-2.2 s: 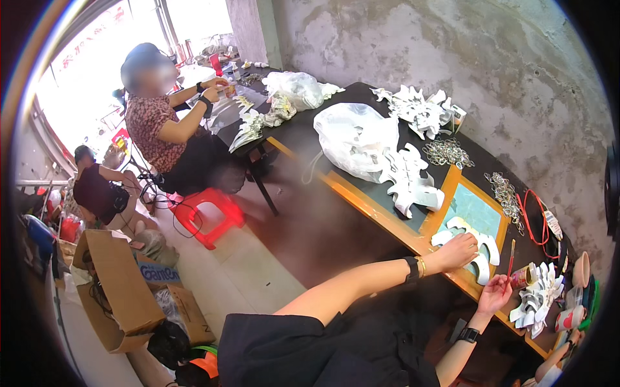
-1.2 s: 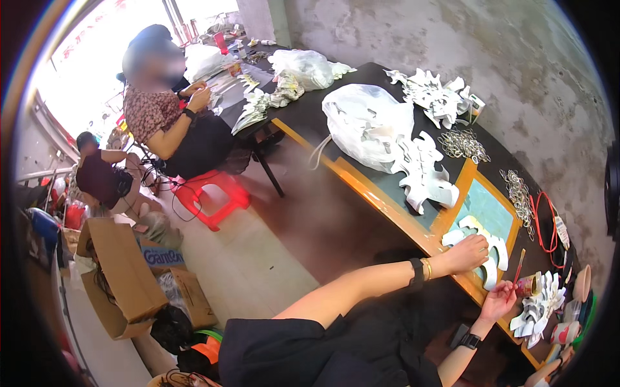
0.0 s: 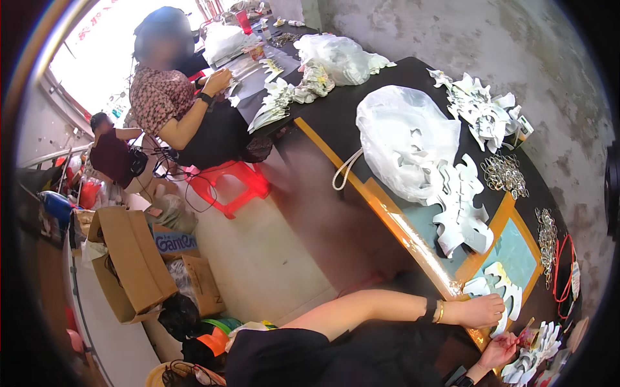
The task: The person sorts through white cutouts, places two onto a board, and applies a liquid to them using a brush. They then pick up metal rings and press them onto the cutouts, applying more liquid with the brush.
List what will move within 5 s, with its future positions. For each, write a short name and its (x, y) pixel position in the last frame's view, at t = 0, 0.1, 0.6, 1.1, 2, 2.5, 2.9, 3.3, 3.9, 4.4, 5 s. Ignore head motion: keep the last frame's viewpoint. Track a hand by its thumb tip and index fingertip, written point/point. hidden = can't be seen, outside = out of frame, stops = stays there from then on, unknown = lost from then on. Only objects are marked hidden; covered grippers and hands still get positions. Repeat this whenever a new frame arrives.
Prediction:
red-handled brush: (526, 328) (524, 332) (510, 325) (511, 323) (517, 326) (518, 331) (508, 337) (511, 336) (512, 334) stops
left hand: (493, 325)/(492, 319) (493, 323)/(490, 316) (447, 358)/(451, 356) (435, 289)/(439, 281) (427, 295)/(425, 292) (422, 267)/(422, 263) (412, 252)/(411, 248) (413, 259)/(413, 254) (412, 266)/(412, 261) (380, 266)/(378, 259) (436, 115)/(430, 114)

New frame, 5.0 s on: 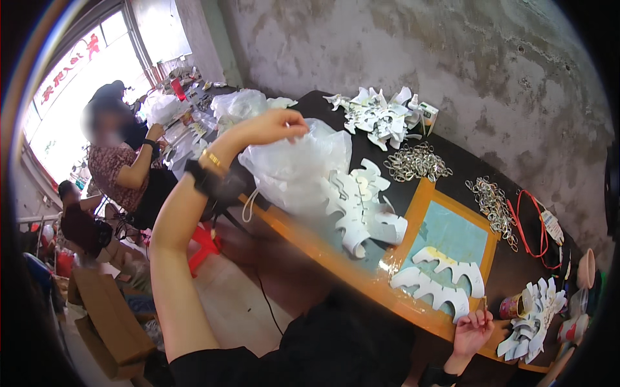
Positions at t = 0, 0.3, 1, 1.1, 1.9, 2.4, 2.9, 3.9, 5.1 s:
red-handled brush: (484, 308) (491, 316) (490, 326) (490, 329) (482, 313) (478, 302) (523, 371) (528, 335) (517, 352)
left hand: (303, 132)/(304, 133) (315, 93)/(314, 90) (333, 112)/(338, 97) (328, 109)/(330, 101) (378, 225)/(377, 220) (406, 264)/(417, 253) (442, 342)/(457, 330) (506, 318)/(525, 286) (505, 319)/(526, 285)
right hand: (491, 319)/(488, 322) (493, 326)/(490, 324) (493, 330)/(489, 329) (493, 333)/(491, 331) (490, 324)/(485, 329) (491, 322)/(486, 317) (522, 381)/(525, 371) (528, 324)/(524, 324) (524, 362)/(520, 357)

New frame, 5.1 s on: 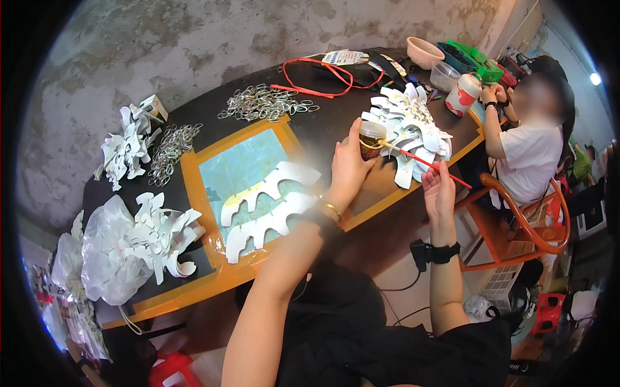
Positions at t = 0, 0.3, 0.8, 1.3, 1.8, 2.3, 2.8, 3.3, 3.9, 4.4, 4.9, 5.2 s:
red-handled brush: (426, 164) (418, 158) (444, 135) (323, 207) (312, 210) (311, 208) (312, 211) (306, 207) (315, 209) (317, 204) stops
left hand: (375, 160)/(359, 119) (374, 159)/(358, 119) (384, 176)/(350, 118) (286, 221)/(264, 203) (289, 218)/(267, 198) stops
right hand: (445, 162)/(435, 164) (434, 167)/(428, 164) (475, 174)/(464, 158) (327, 208)/(317, 202) (309, 209)/(304, 205) (305, 206)/(301, 203) (308, 207)/(305, 207) (303, 204)/(299, 204) (311, 206)/(307, 204) (317, 207)/(312, 200) stops

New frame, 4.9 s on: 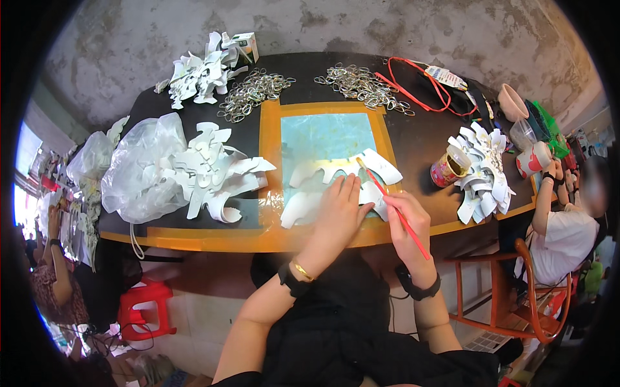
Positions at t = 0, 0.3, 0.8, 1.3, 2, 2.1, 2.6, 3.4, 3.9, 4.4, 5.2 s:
red-handled brush: (391, 203) (393, 200) (478, 211) (488, 198) (498, 205) (497, 205) (486, 212) (492, 198) (400, 201) (403, 196) (409, 197)
right hand: (392, 206)/(388, 198) (392, 202)/(387, 195) (494, 215)/(482, 209) (484, 189)/(478, 187) (503, 198)/(491, 196) (506, 202)/(493, 200) (499, 213)/(489, 210) (497, 215)/(497, 198) (401, 203)/(396, 195) (404, 196)/(396, 190) (410, 195)/(403, 190)

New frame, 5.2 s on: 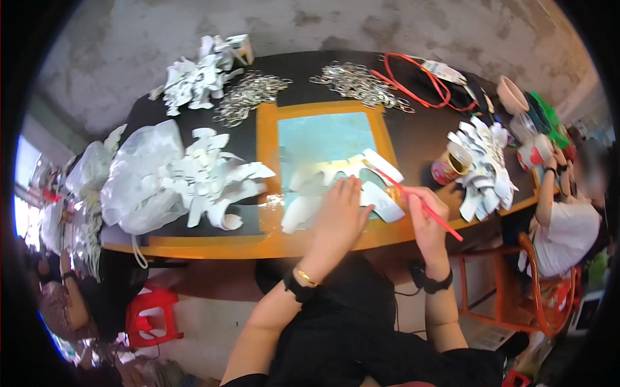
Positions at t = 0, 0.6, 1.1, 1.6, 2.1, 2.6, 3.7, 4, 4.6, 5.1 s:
red-handled brush: (411, 196) (413, 195) (405, 199) (403, 201) (408, 200) (477, 202) (505, 205) (498, 207) stops
right hand: (412, 194)/(404, 190) (410, 194)/(404, 191) (402, 197)/(396, 193) (400, 198)/(392, 193) (407, 197)/(400, 193) (489, 205)/(476, 203) (504, 198)/(494, 198) (508, 206)/(497, 204) (504, 216)/(496, 209) (503, 215)/(497, 208)

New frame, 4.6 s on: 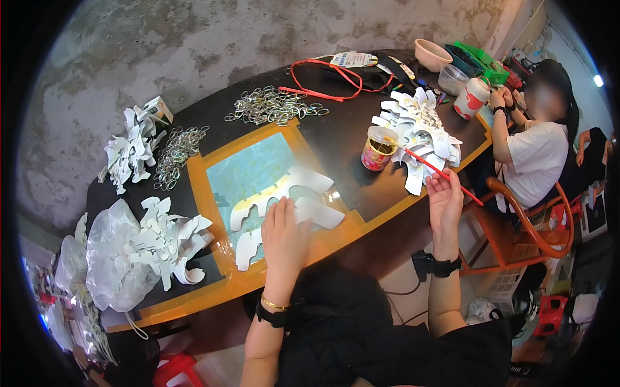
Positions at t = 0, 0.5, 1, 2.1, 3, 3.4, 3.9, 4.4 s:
red-handled brush: (437, 170) (437, 171) (435, 170) (347, 177) (357, 173) (359, 182) stops
white cutout assembly with metal rings: hidden hidden hidden hidden hidden hidden (430, 124) (444, 118)
right hand: (455, 174)/(444, 171) (453, 174)/(444, 170) (453, 174)/(444, 169) (360, 167)/(352, 167) (363, 162)/(350, 166) (367, 182)/(346, 186) (412, 126)/(416, 108) (438, 111)/(441, 92)

